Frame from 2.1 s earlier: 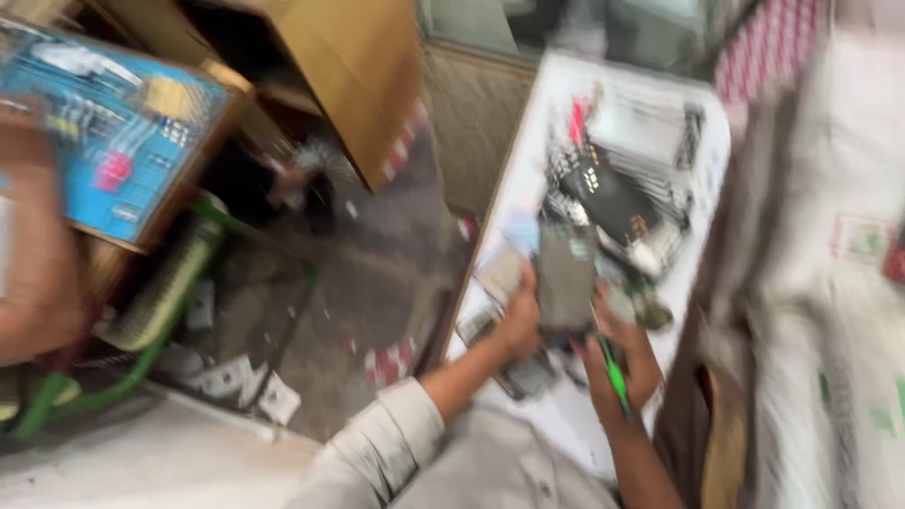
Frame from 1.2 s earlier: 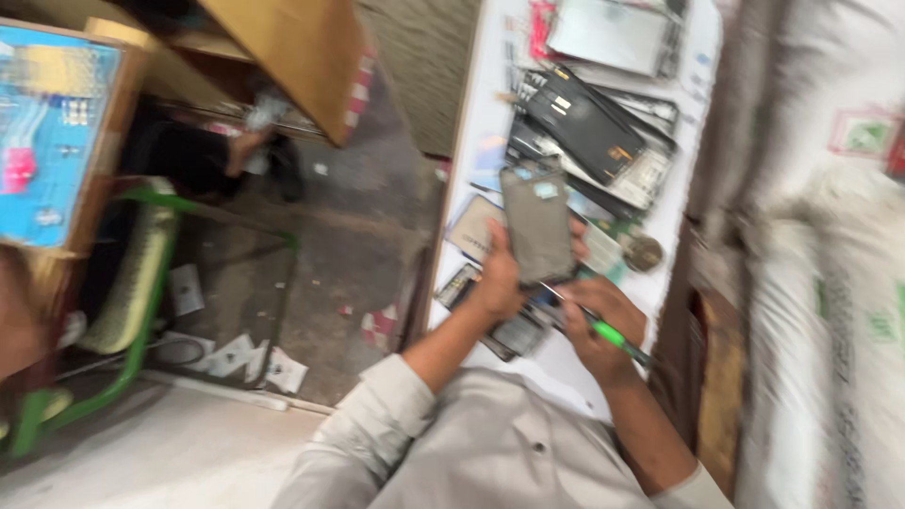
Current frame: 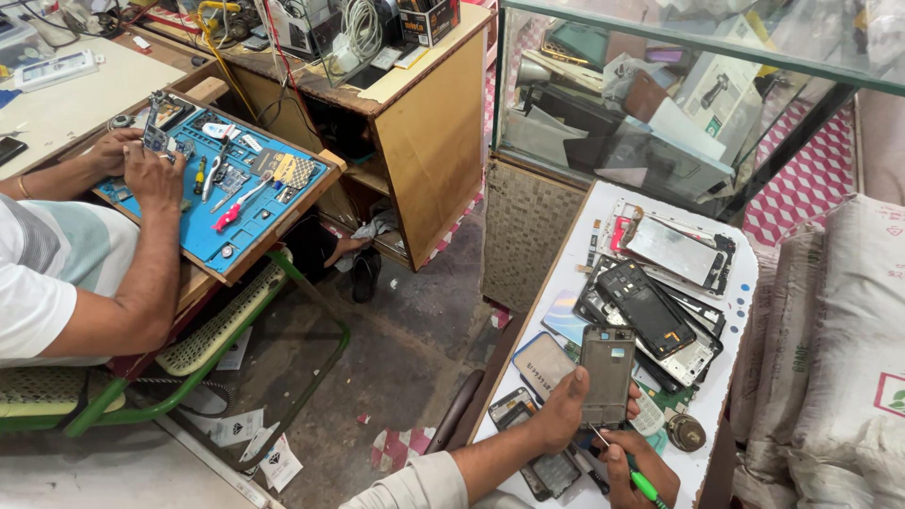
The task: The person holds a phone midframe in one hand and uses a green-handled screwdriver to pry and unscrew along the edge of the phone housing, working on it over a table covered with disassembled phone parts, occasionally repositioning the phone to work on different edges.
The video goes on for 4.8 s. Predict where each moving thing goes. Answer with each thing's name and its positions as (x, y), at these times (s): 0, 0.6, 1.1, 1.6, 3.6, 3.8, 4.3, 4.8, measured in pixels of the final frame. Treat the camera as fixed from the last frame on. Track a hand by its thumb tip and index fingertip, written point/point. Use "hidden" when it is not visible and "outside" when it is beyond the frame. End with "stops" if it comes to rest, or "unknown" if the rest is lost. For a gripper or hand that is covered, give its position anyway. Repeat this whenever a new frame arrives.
green-handled screwdriver: (636, 478) (635, 473) (632, 471) (637, 472) (626, 495) (621, 477) (613, 462) (607, 459)
left hand: (575, 366)/(630, 389) (576, 364)/(627, 388) (575, 362)/(624, 383) (579, 364)/(627, 383) (571, 363)/(594, 375) (563, 356)/(620, 385) (565, 350)/(618, 371) (565, 346)/(619, 372)
right hand: (615, 437)/(606, 431) (612, 432)/(602, 428) (610, 433)/(600, 429) (615, 435)/(603, 431) (611, 452)/(597, 448) (610, 441)/(598, 436) (597, 426)/(591, 417) (590, 425)/(590, 409)

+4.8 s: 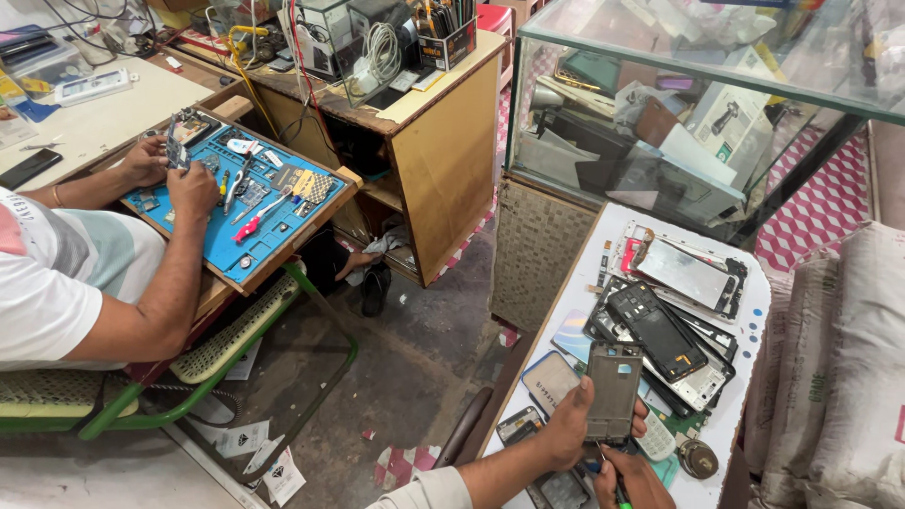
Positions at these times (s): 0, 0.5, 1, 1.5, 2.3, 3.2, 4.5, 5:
green-handled screwdriver: (622, 495) (624, 498) (627, 498) (648, 491) (643, 494) (646, 497) (645, 501) outside
right hand: (605, 458)/(605, 441) (608, 459)/(606, 444) (609, 455)/(607, 441) (630, 452)/(614, 448) (626, 453)/(613, 447) (625, 454)/(612, 449) (622, 458)/(610, 449) (630, 463)/(613, 455)

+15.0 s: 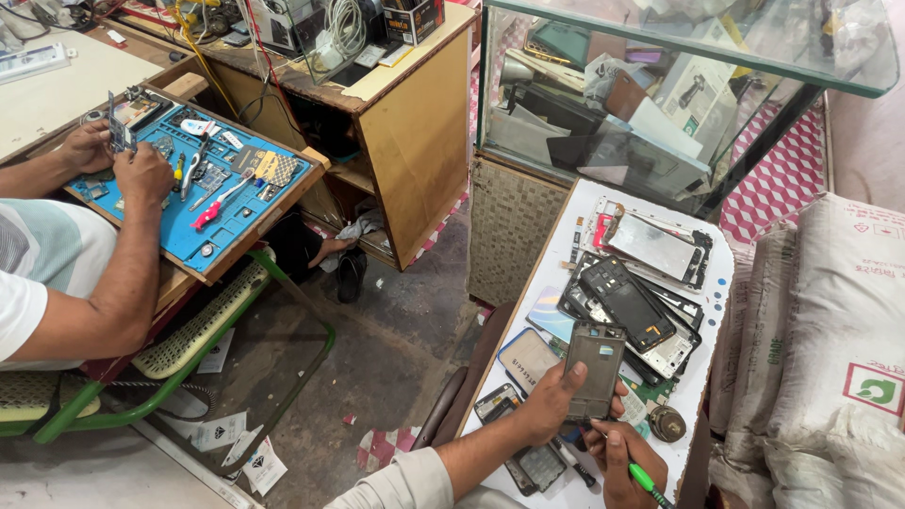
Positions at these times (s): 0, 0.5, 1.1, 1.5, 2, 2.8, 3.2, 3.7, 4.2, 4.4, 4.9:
gray phone midframe: (593, 372) (593, 373) (592, 374) (592, 370) (591, 370) (572, 364) (570, 365) (569, 366) (569, 367) (569, 367) (557, 365)
green-handled screwdriver: (633, 469) (633, 472) (630, 472) (632, 470) (626, 471) (634, 472) (631, 480) (635, 477) (634, 479) (632, 478) (608, 476)
left hand: (579, 360)/(609, 368) (581, 362)/(610, 369) (578, 361)/(608, 371) (578, 359)/(610, 371) (556, 351)/(618, 382) (561, 370)/(604, 381) (590, 378)/(587, 339) (589, 378)/(595, 349) (589, 381)/(601, 361) (588, 382)/(603, 361) (580, 380)/(598, 372)
right hand: (615, 427)/(595, 424) (614, 427)/(593, 425) (611, 427)/(590, 424) (612, 426)/(592, 423) (604, 434)/(592, 424) (611, 444)/(618, 432) (610, 450)/(603, 441) (615, 444)/(609, 436) (614, 445)/(609, 440) (612, 443)/(608, 438) (592, 439)/(597, 429)

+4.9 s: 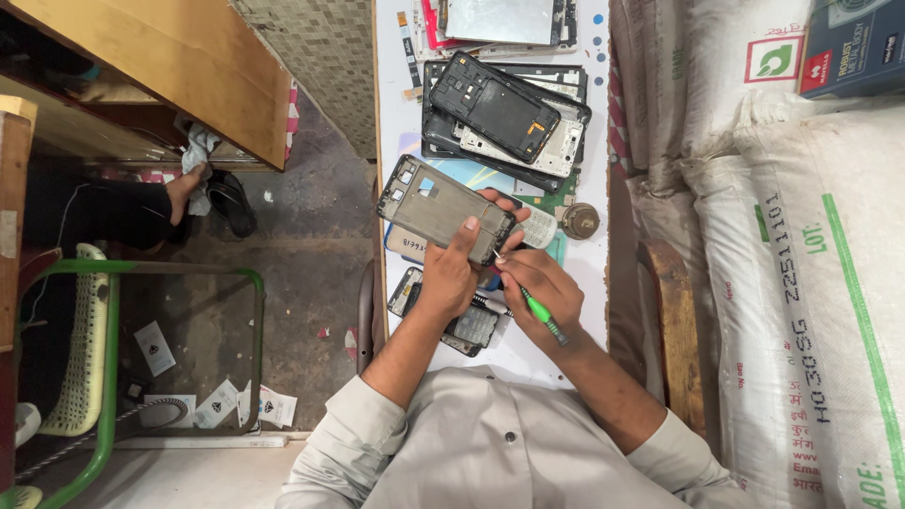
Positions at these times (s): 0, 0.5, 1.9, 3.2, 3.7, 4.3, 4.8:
green-handled screwdriver: (530, 300) (530, 297) (543, 292) (547, 292) (552, 292) stops
right hand: (505, 270)/(505, 261) (505, 267)/(504, 257) (516, 266)/(510, 258) (518, 267)/(512, 262) (522, 266)/(514, 266) (525, 269)/(511, 267) (530, 267)/(517, 265)

